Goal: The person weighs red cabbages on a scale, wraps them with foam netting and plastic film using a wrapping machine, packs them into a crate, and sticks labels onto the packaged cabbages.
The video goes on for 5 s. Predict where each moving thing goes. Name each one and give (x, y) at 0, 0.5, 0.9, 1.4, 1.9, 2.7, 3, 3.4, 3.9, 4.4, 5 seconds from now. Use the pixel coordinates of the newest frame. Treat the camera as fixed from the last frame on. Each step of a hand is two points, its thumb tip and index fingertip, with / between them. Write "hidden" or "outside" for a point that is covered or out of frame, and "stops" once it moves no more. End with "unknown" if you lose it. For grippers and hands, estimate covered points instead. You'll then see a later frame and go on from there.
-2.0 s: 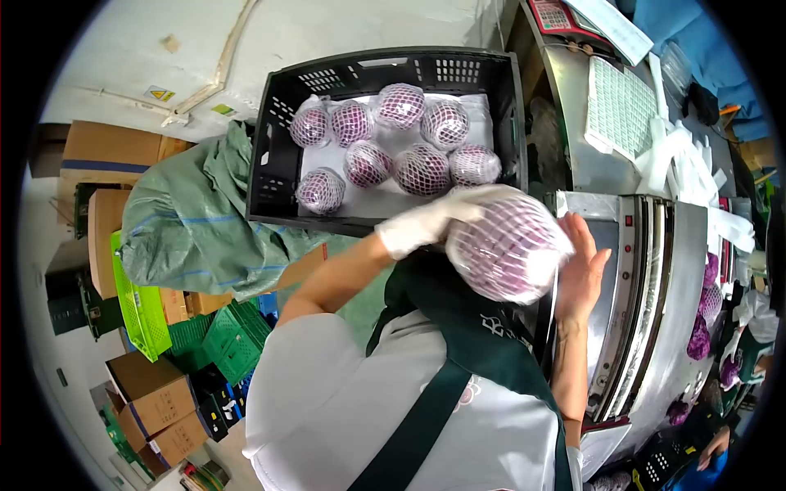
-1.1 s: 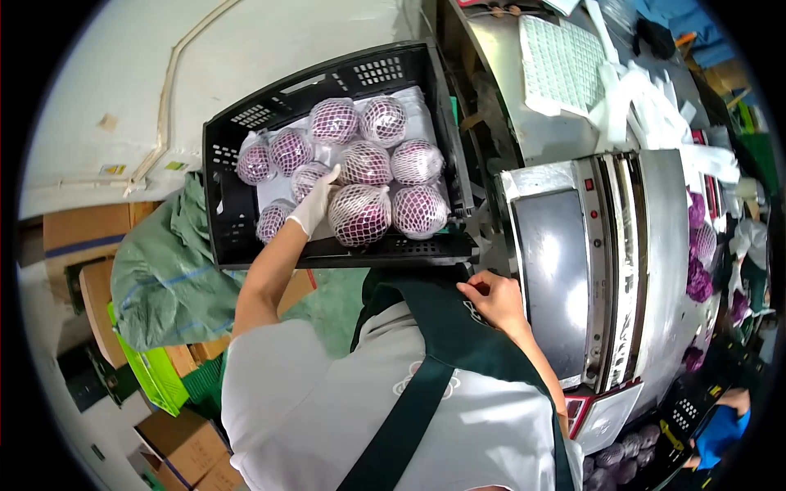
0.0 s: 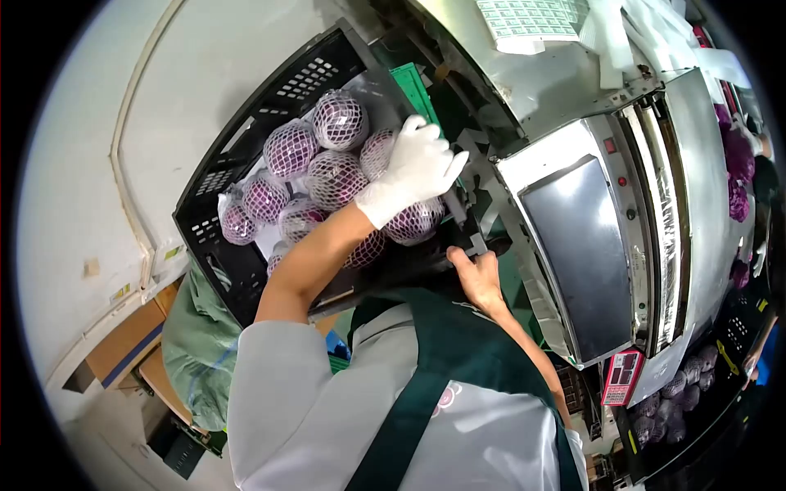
red cabbage in foam net and film: (362, 247) (362, 247) (362, 247) (362, 247) (362, 228) (401, 265) (401, 265) hidden hidden hidden hidden
black plastic crate: (322, 178) (339, 164) (342, 169) (335, 188) (327, 106) stops
left hand: (460, 160)/(436, 167) (466, 152)/(442, 163) (470, 142)/(456, 149) (448, 154)/(452, 144) (397, 259)/(384, 246) (385, 256)/(373, 243) (482, 222)/(481, 201) (673, 99)/(672, 84) (668, 10)/(677, 9) unknown
right hand: (452, 248)/(460, 263) (446, 227)/(450, 240) (440, 225)/(446, 240) (445, 239)/(457, 248) (496, 300)/(497, 300) (549, 355)/(548, 350) (582, 372)/(578, 370) (601, 366)/(598, 365) (689, 361)/(682, 357) unknown

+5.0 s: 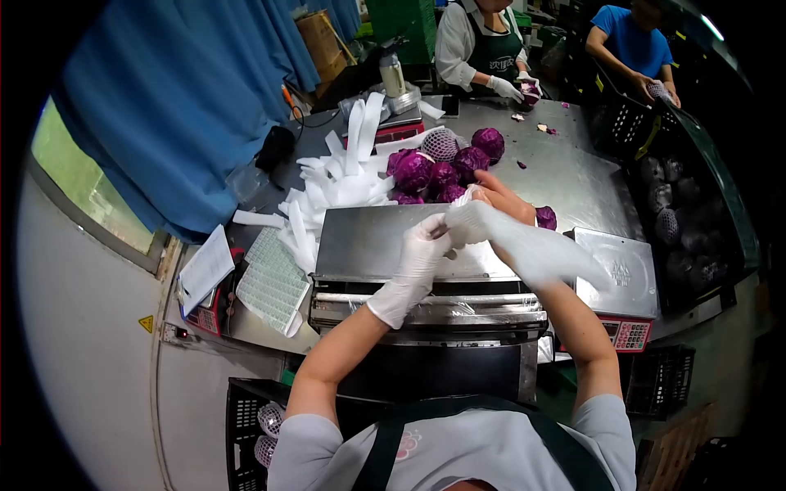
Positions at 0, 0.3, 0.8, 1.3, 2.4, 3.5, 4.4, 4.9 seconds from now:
white foam net sleeve: (522, 243) (415, 211) (352, 141) (414, 158) (412, 377) (446, 396) (421, 246) (423, 249)
red cabbage: (414, 172) (414, 172) (414, 172) (414, 172) (409, 320) (443, 403) (418, 238) (422, 244)
left hand: (456, 227)/(461, 214) (371, 172)/(389, 167) (402, 134)/(406, 131) (375, 153)/(379, 158) (400, 324)/(417, 295) (415, 380)/(449, 382) (399, 214)/(404, 210) (370, 273)/(381, 262)
right hand: (478, 196)/(474, 192) (459, 180)/(456, 190) (419, 137)/(411, 140) (431, 146)/(445, 155) (463, 362)/(456, 342) (461, 351)/(458, 365) (431, 218)/(434, 221) (491, 287)/(484, 278)

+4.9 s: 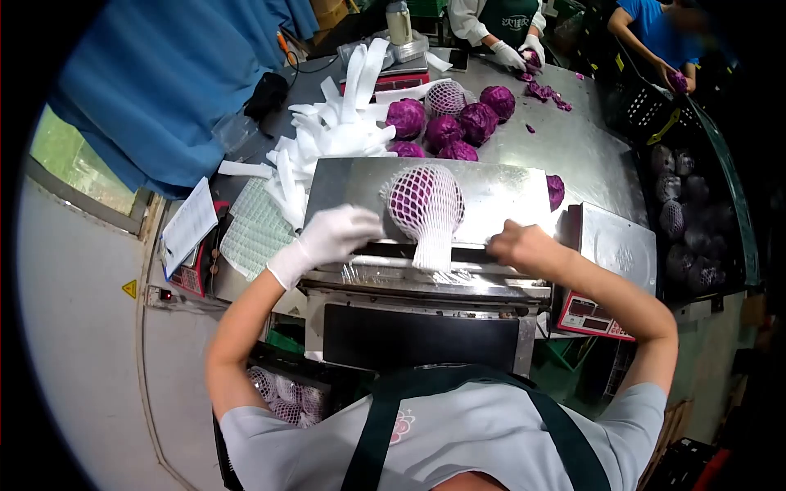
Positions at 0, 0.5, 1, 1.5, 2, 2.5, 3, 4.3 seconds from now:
white foam net sleeve: (426, 209) (426, 209) (424, 204) (431, 283) (417, 372) (429, 362) (436, 417) (312, 467)
red cabbage: (425, 203) (425, 203) (424, 204) (431, 285) (417, 372) (429, 362) (436, 416) (312, 467)
clear plastic film sheet: (424, 264) (431, 309) (424, 221) (431, 285) (428, 349) (430, 339) (428, 415) (313, 466)
left hand: (366, 233)/(378, 221) (345, 316)/(346, 318) (398, 241)/(397, 175) (412, 313)/(412, 281) (381, 362)/(395, 375) (391, 329)/(386, 336) (420, 383)/(441, 379) (291, 483)/(308, 477)
right hand: (498, 257)/(490, 246) (524, 339)/(519, 336) (453, 240)/(453, 169) (458, 314)/(458, 272) (461, 393)/(466, 393) (472, 336)/(477, 336) (407, 362)/(427, 372) (350, 421)/(351, 421)

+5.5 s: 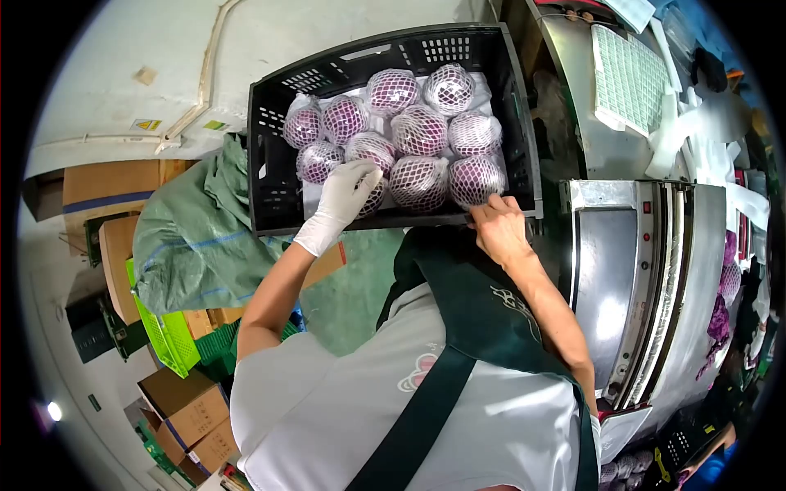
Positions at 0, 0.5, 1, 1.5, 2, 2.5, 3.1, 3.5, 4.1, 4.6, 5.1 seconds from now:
black plastic crate: (393, 135) (547, 146) stops
white foam net sleeve: hidden hidden hidden (768, 287) (656, 401) (629, 408) (635, 407) (628, 418) (568, 468) (544, 474) outside
red cabbage: hidden hidden hidden hidden hidden hidden hidden (751, 340) (714, 433) (612, 490) (609, 479)
left hand: (380, 175)/(377, 167) (585, 122)/(587, 120) (696, 140)/(693, 124) (762, 254)/(764, 263) (746, 281)/(738, 261) (744, 266)/(731, 260) (743, 253)/(738, 235) (731, 299)/(748, 287) (710, 392)/(719, 389) (604, 465)/(615, 474) (605, 467)/(618, 471)
right hand: (475, 223)/(475, 214) (576, 270)/(582, 264) (608, 316)/(609, 311) (705, 370)/(717, 369) (642, 448)/(647, 449) (632, 454)/(629, 452) (638, 454)/(634, 450) (632, 460)/(629, 456) (594, 476)/(596, 464) (549, 490)/(557, 477) outside

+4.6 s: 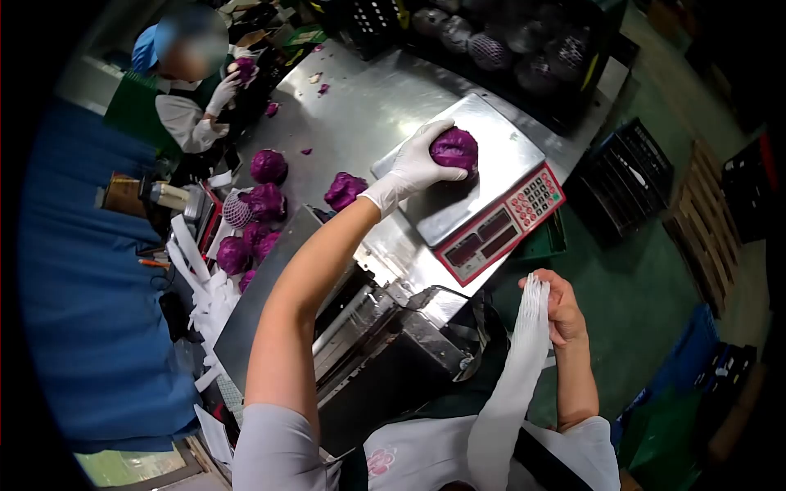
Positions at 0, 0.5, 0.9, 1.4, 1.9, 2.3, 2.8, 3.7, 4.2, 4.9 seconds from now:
white foam net sleeve: (513, 381) (668, 301) (586, 326) (523, 265) (439, 139) (368, 357) (324, 451) (225, 362) (226, 382) (226, 382)
red cabbage: (453, 152) (460, 154) (455, 157) (455, 157) (446, 159) (396, 294) (347, 437) (235, 340) (238, 359) (238, 359)
clear plastic film sheet: hidden hidden hidden hidden hidden hidden hidden hidden (303, 378) (221, 337)
left hand: (462, 177)/(453, 122) (464, 161)/(447, 117) (550, 252)/(535, 215) (456, 202)/(457, 190) (412, 141)/(413, 148) (338, 294)/(376, 264) (314, 427)/(327, 407) (220, 346)/(219, 341) (283, 399)/(283, 389) (239, 380)/(208, 354)
right hand: (551, 305)/(533, 271) (592, 225)/(574, 231) (545, 213)/(537, 204) (507, 211)/(494, 202) (475, 130)/(465, 141) (431, 309)/(419, 249) (362, 392)/(358, 398) (237, 315)/(269, 310) (329, 346)/(317, 349) (233, 303)/(223, 276)

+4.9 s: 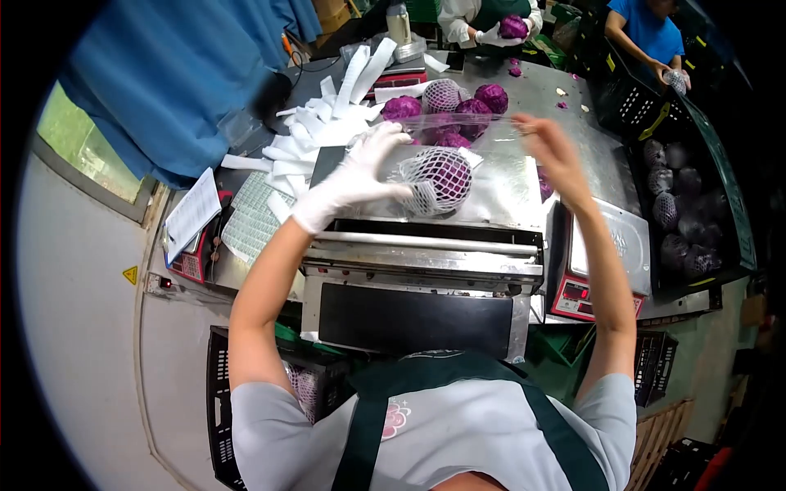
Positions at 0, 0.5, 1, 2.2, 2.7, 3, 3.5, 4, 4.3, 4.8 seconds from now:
white foam net sleeve: (434, 180) (439, 193) (429, 334) (398, 420) (439, 449) (451, 467) (373, 488) outside stops
red cabbage: (438, 179) (442, 194) (429, 335) (402, 419) (443, 445) (455, 463) (376, 486) outside stops
clear plastic film sheet: (452, 153) (441, 201) (421, 315) (405, 406) (414, 459) (453, 465) (374, 487) outside stops
red cabbage in foam net and film: hidden hidden hidden hidden (283, 441) (283, 441) (283, 441) (282, 443) (281, 444) (273, 454)
left hand: (401, 195)/(403, 146) (421, 208)/(414, 175) (401, 307)/(411, 351) (417, 378)/(434, 382) (423, 412)/(434, 405) (410, 447)/(401, 428) outside/(365, 464) (289, 489)/(289, 485) (286, 477)/(293, 484) (274, 476)/(279, 477)
right hand: (518, 156)/(520, 134) (452, 225)/(465, 171) (442, 306)/(435, 330) (419, 365)/(433, 368) (371, 468)/(373, 463) (430, 438)/(434, 462) (362, 452)/(359, 469) (269, 472)/(271, 466) (285, 478)/(280, 462) (312, 488)/(282, 464)

